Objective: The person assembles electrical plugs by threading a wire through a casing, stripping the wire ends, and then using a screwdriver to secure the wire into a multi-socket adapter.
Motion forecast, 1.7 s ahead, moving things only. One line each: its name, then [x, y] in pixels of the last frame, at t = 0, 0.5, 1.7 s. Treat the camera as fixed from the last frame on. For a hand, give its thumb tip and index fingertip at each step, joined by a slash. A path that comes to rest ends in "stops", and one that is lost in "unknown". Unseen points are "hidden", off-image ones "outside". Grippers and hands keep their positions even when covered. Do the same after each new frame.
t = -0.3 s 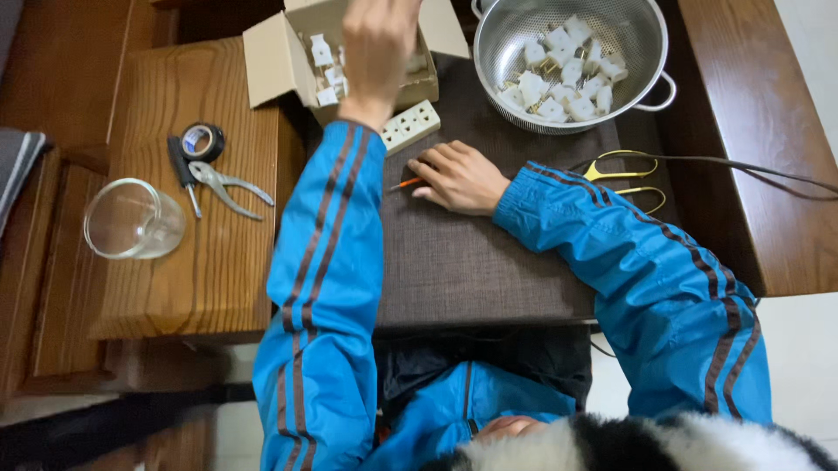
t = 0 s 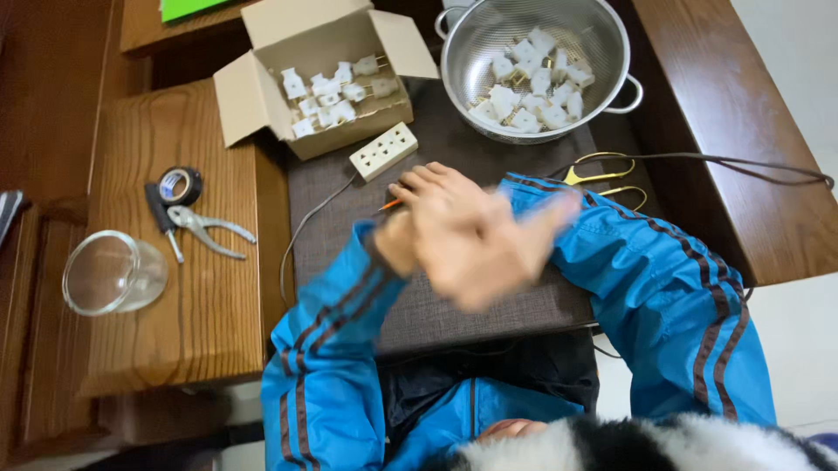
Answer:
left hand: [545, 202]/[536, 212] [544, 342]/[637, 360] [565, 419]/[632, 411]
right hand: [395, 217]/[404, 191] [403, 205]/[396, 186] [404, 202]/[400, 188]

